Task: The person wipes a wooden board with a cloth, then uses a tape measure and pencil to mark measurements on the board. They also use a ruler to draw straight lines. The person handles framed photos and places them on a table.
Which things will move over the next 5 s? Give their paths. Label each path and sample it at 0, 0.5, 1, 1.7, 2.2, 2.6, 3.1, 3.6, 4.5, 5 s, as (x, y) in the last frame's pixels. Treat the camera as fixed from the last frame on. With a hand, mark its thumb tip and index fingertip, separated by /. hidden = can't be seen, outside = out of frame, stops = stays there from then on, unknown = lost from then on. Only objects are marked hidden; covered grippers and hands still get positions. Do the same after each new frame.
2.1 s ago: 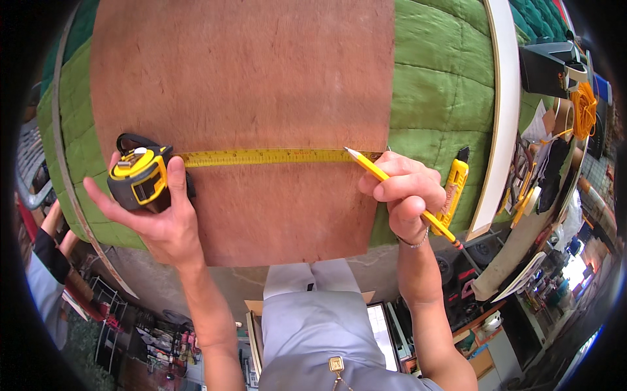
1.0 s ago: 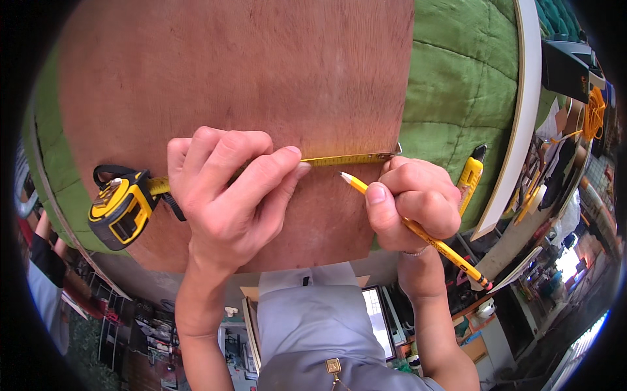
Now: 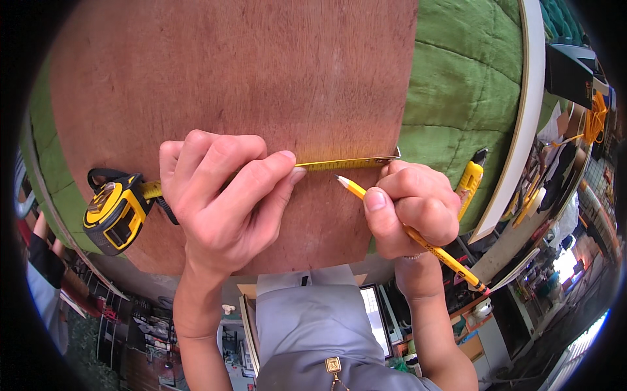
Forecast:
right hand: (364, 187)/(405, 219) (361, 200)/(403, 205) (366, 179)/(398, 218) stops

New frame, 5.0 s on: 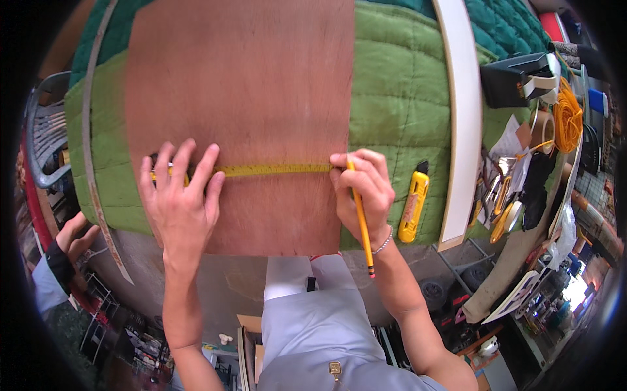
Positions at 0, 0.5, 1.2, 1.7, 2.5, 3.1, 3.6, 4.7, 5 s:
yellow and black tape measure: (168, 178) (179, 102) (159, 14) (175, 11) outside outside outside (209, 61) (297, 145)
yellow pencil: (361, 217) (387, 134) (367, 63) (385, 12) (361, 43) (360, 41) (358, 41) (364, 224) (314, 293)
left hand: (216, 176)/(219, 151) (221, 101)/(214, 85) (240, 26)/(246, 3) (297, 36)/(303, 18) (293, 39)/(303, 16) (292, 39)/(302, 17) (293, 38)/(304, 16) (208, 74)/(227, 40) (271, 150)/(321, 157)
right hand: (338, 171)/(344, 179) (366, 81)/(378, 90) (349, 34)/(356, 31) (355, 10)/(366, 5) (334, 38)/(360, 48) (335, 37)/(358, 46) (334, 37)/(354, 45) (363, 150)/(370, 167) (317, 256)/(322, 271)

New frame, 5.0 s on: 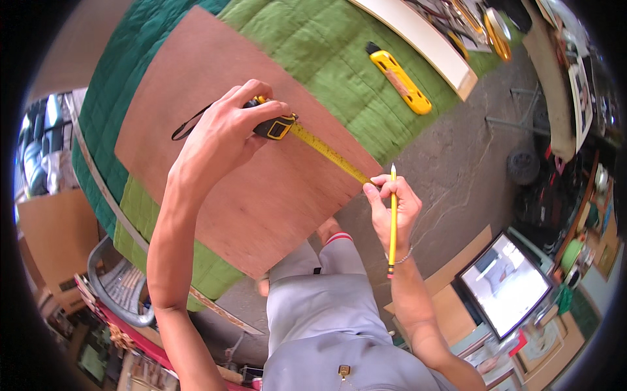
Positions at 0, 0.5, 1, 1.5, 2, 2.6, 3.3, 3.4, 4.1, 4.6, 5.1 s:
yellow and black tape measure: (270, 120) (281, 112) (274, 123) (266, 124) (267, 127) (265, 127) (261, 128) (262, 127) (260, 128) (271, 121) (206, 207)
yellow pencil: (393, 221) (371, 223) (368, 229) (363, 219) (346, 225) (345, 225) (344, 223) (343, 222) (344, 225) (367, 221) (300, 288)
left hand: (258, 139)/(287, 110) (312, 127)/(274, 72) (303, 140)/(260, 80) (295, 140)/(258, 90) (294, 141)/(262, 92) (291, 140)/(260, 92) (287, 142)/(255, 92) (287, 142)/(256, 92) (285, 140)/(253, 94) (297, 131)/(270, 90) (235, 216)/(196, 180)
right hand: (370, 188)/(383, 197) (356, 185)/(369, 195) (351, 193)/(362, 202) (346, 219)/(341, 198) (333, 196)/(343, 207) (332, 195)/(344, 208) (333, 194)/(345, 210) (333, 194)/(345, 210) (333, 198)/(345, 212) (350, 186)/(361, 196) (282, 258)/(292, 267)

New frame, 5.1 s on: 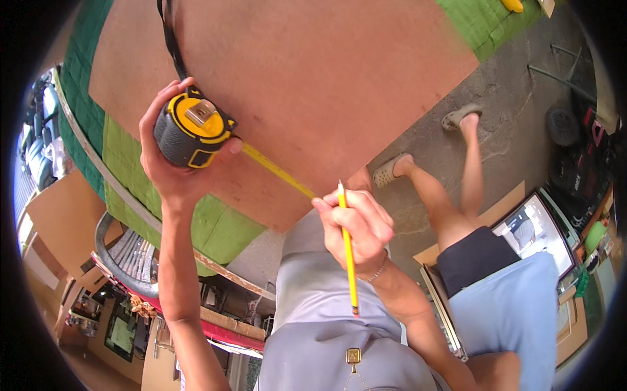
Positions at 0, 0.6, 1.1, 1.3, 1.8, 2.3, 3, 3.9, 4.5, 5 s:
yellow and black tape measure: (193, 128) (208, 133) (200, 136) (199, 137) (197, 140) (197, 140) hidden (196, 144) (212, 231) (349, 236)
yellow pencil: (348, 248) (342, 241) (312, 265) (310, 257) (307, 250) (308, 250) (308, 249) (347, 264) (519, 86) outside
reddish-brown plywood board: (279, 78) (279, 78) (279, 78) (279, 78) (279, 78) (279, 78) (279, 78) (279, 78) (279, 78) (265, 49)
left hand: (243, 139)/(175, 84) (239, 141)/(175, 103) (245, 143)/(162, 104) (244, 143)/(162, 105) (240, 145)/(162, 110) (236, 144)/(159, 110) unknown
right hand: (318, 202)/(335, 216) (318, 198)/(331, 214) (287, 240)/(308, 232) (288, 218)/(303, 224) (297, 207)/(305, 221) (297, 205)/(311, 228) (297, 205)/(309, 228) (345, 252)/(341, 239) (464, 7)/(491, 11) outside

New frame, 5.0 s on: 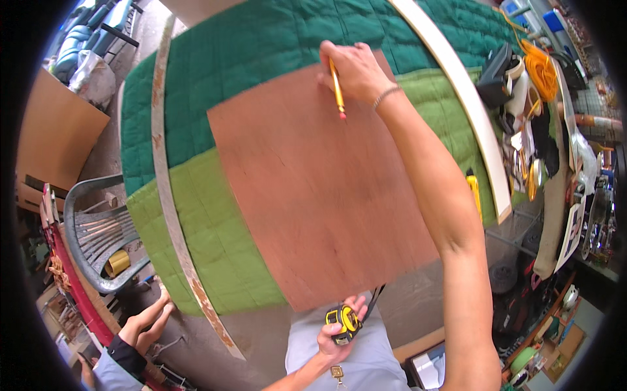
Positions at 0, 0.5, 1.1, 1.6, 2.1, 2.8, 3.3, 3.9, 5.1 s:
yellow and black tape measure: (342, 324) (239, 293) (304, 318) (235, 379) (388, 288) (378, 286) stops
yellow pencil: (336, 86) (503, 206) (421, 333) (359, 350) (460, 282) (449, 270) (464, 265) (455, 276) (451, 280)
reddish-brown plywood board: (323, 181) (343, 177) (339, 229) stops
left hand: (338, 327)/(354, 306) (233, 301)/(235, 282) (324, 313)/(291, 305) (266, 387)/(199, 366) (404, 282)/(378, 283) (392, 270)/(363, 284) (392, 273)/(365, 286) stops
right hand: (323, 75)/(330, 60) (486, 169)/(503, 170) (400, 314)/(415, 313) (319, 354)/(338, 342) (437, 271)/(453, 270) (432, 254)/(445, 255) (441, 251)/(455, 248) (430, 266)/(441, 269) (426, 266)/(441, 273)

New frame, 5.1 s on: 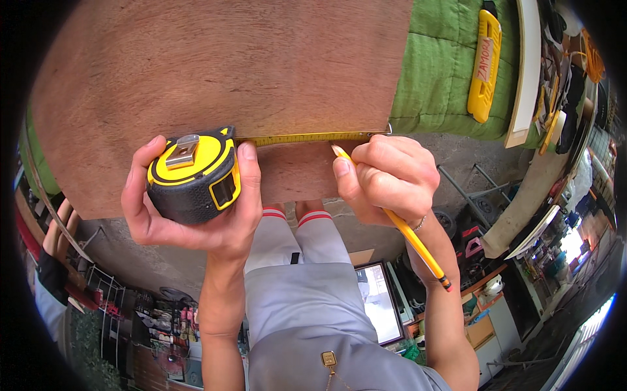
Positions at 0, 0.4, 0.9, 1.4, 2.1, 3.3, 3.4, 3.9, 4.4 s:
yellow and black tape measure: (193, 176) (195, 176) (193, 174) (186, 174) hidden outside stops
yellow pencil: (392, 215) (391, 215) (390, 216) (439, 189) (463, 20) outside outside outside outside
left hand: (246, 148)/(136, 168) (247, 149)/(135, 166) (245, 149)/(140, 165) (243, 151)/(129, 157) unknown
right hand: (341, 158)/(373, 186) (343, 154)/(376, 189) (342, 153)/(374, 187) (368, 167)/(405, 147) outside outside outside outside outside

